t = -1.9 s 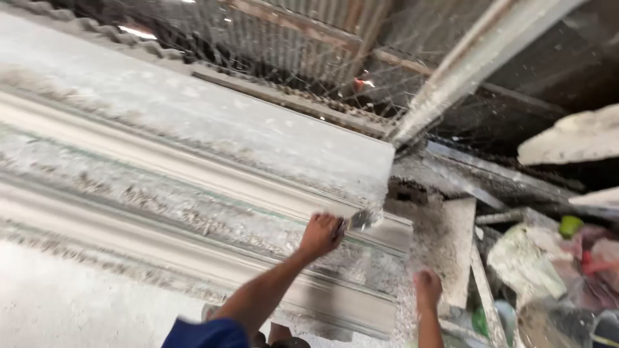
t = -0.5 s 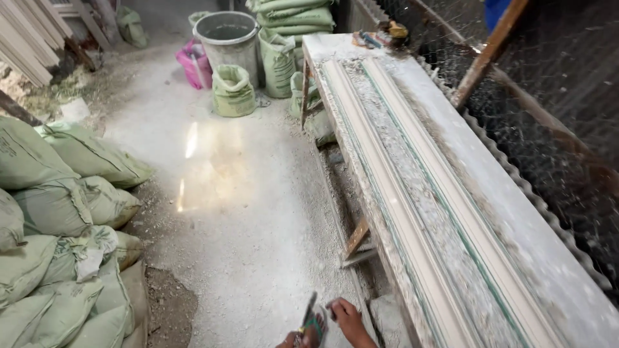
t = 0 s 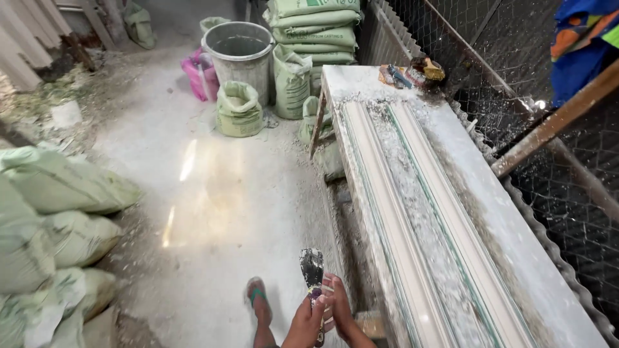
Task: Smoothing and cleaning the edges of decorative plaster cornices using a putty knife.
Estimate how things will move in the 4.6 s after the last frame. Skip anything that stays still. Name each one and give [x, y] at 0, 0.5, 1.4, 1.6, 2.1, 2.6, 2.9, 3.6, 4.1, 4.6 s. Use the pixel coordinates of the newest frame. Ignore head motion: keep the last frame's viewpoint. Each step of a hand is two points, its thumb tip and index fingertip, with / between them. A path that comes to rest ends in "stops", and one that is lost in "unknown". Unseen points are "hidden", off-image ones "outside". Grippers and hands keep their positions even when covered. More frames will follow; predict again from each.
putty knife with purple handle: [314, 289] [325, 150] [381, 135] [393, 123] [407, 112] [408, 101] [400, 96] [396, 97] [398, 122] [402, 119]
left hand: [321, 300]/[329, 300] [328, 154]/[327, 162] [378, 135]/[376, 146] [388, 110]/[390, 108] [399, 111]/[402, 113] [395, 103]/[397, 104] [405, 73]/[409, 68] [395, 100]/[398, 102] [397, 124]/[396, 128] [397, 120]/[396, 126]
right hand: [334, 281]/[324, 274] [336, 193]/[326, 193] [371, 138]/[387, 133] [388, 126]/[397, 126] [408, 114]/[409, 115] [410, 101]/[409, 103] [397, 95]/[401, 101] [417, 169]/[428, 171] [418, 168]/[425, 171] [420, 162]/[426, 164]

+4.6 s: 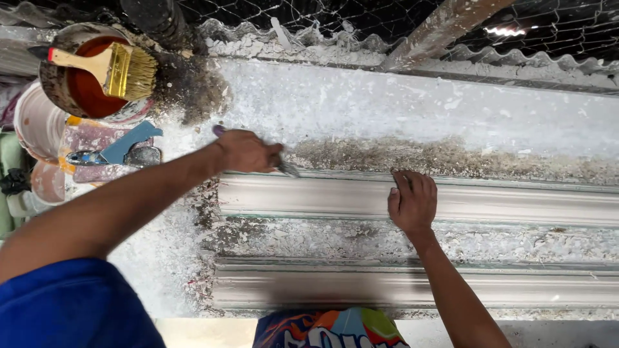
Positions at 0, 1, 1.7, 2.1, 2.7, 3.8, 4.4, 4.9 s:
putty knife with purple handle: [258, 152] [281, 153] [296, 154] [294, 154] [321, 162] [331, 158] [343, 163] [345, 161]
left hand: [270, 172]/[268, 162] [296, 172]/[292, 162] [317, 179]/[314, 160] [311, 175]/[309, 158] [293, 163]/[337, 158] [348, 176]/[352, 161] [364, 176]/[360, 168] [356, 171]/[348, 169]

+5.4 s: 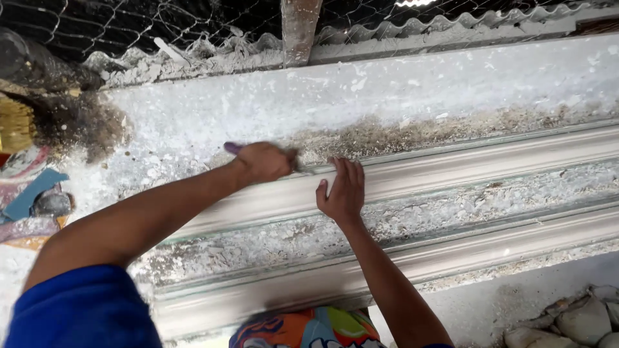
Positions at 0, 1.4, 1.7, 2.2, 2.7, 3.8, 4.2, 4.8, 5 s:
putty knife with purple handle: [269, 160] [312, 153] [298, 151] [307, 151] [323, 150] [372, 144] [373, 147] [386, 137] [362, 146]
left hand: [225, 174]/[282, 135] [307, 180]/[333, 158] [321, 168]/[299, 165] [290, 191]/[328, 150] [346, 163]/[335, 157] [374, 142]/[376, 145] [392, 152]/[382, 163] [398, 145]/[385, 151] [342, 160]/[379, 147]
right hand: [324, 180]/[336, 155] [396, 164]/[391, 148] [397, 166]/[392, 149] [399, 163]/[394, 147] [397, 164]/[396, 147] [423, 160]/[418, 147] [418, 164]/[421, 140] [429, 166]/[443, 139] [448, 157]/[459, 132]

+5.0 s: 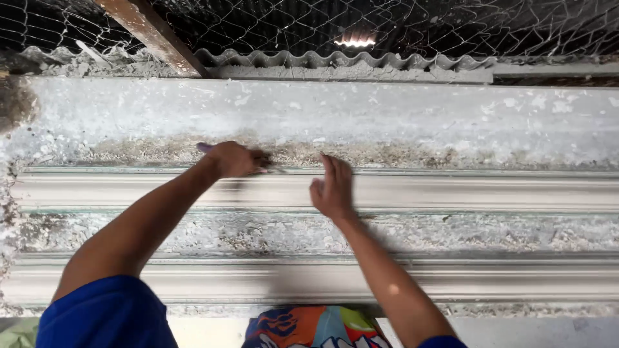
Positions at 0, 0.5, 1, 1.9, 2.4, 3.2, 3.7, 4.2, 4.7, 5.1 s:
putty knife with purple handle: [240, 159] [248, 158] [268, 158] [288, 160] [313, 155] [329, 153] [345, 165] [327, 164] [331, 164] [334, 163]
left hand: [211, 171]/[262, 163] [226, 178]/[281, 166] [250, 168]/[287, 159] [277, 178]/[313, 161] [333, 166]/[321, 167] [337, 178]/[336, 165] [359, 175]/[352, 174] [338, 174]/[326, 175] [303, 178]/[361, 163] [355, 173]/[344, 175]
right hand: [316, 180]/[320, 154] [362, 179]/[362, 168] [367, 174]/[363, 162] [376, 171]/[371, 152] [380, 173]/[374, 153] [414, 180]/[413, 169] [412, 185]/[412, 171] [417, 184]/[416, 170] [417, 182]/[415, 168] [418, 186]/[424, 166]

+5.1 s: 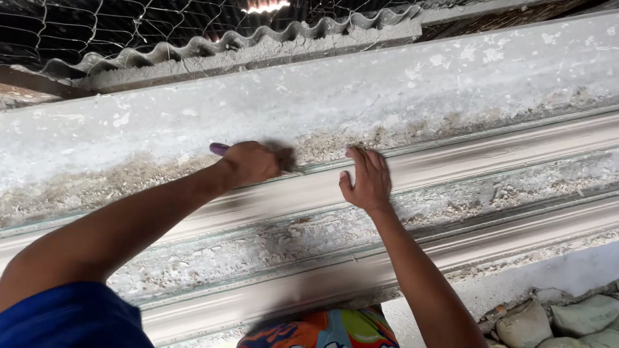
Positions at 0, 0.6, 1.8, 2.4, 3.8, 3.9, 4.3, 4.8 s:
putty knife with purple handle: [255, 160] [296, 149] [298, 151] [326, 149] [352, 151] [338, 153] [365, 148] [357, 145]
left hand: [279, 168]/[270, 171] [272, 185]/[309, 154] [278, 177]/[314, 154] [325, 154]/[319, 163] [362, 155]/[351, 163] [345, 160]/[336, 168] [335, 137]/[354, 139] [367, 152]/[354, 157]
right hand: [345, 173]/[347, 151] [343, 177]/[356, 144] [386, 164]/[383, 151] [387, 164]/[390, 140] [451, 156]/[446, 139] stops

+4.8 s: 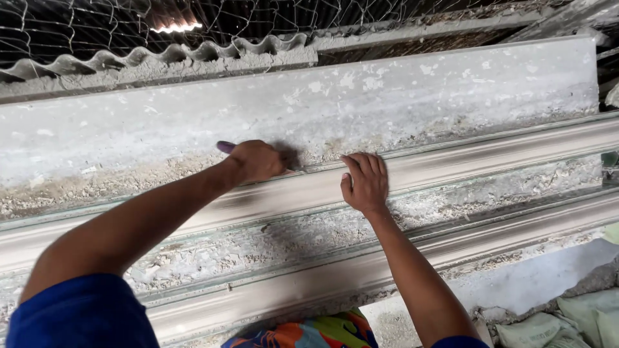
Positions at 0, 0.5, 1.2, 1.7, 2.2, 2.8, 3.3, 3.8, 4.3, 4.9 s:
putty knife with purple handle: [260, 159] [267, 157] [272, 172] [289, 162] [301, 158] [345, 153] [362, 153] [385, 152] [397, 156] [436, 156]
left hand: [269, 166]/[259, 171] [274, 165]/[264, 172] [285, 177]/[301, 175] [275, 185]/[333, 152] [303, 202]/[316, 158] [354, 161]/[351, 158] [373, 160]/[362, 163] [371, 173]/[391, 153] [405, 158]/[396, 164] [449, 161]/[438, 166]
right hand: [345, 174]/[341, 157] [346, 173]/[342, 155] [384, 175]/[383, 150] [391, 169]/[391, 155] [412, 159]/[409, 145] [412, 162]/[409, 147] [414, 165]/[417, 144] [450, 161]/[448, 147] [457, 162]/[457, 149] [477, 171]/[484, 148]

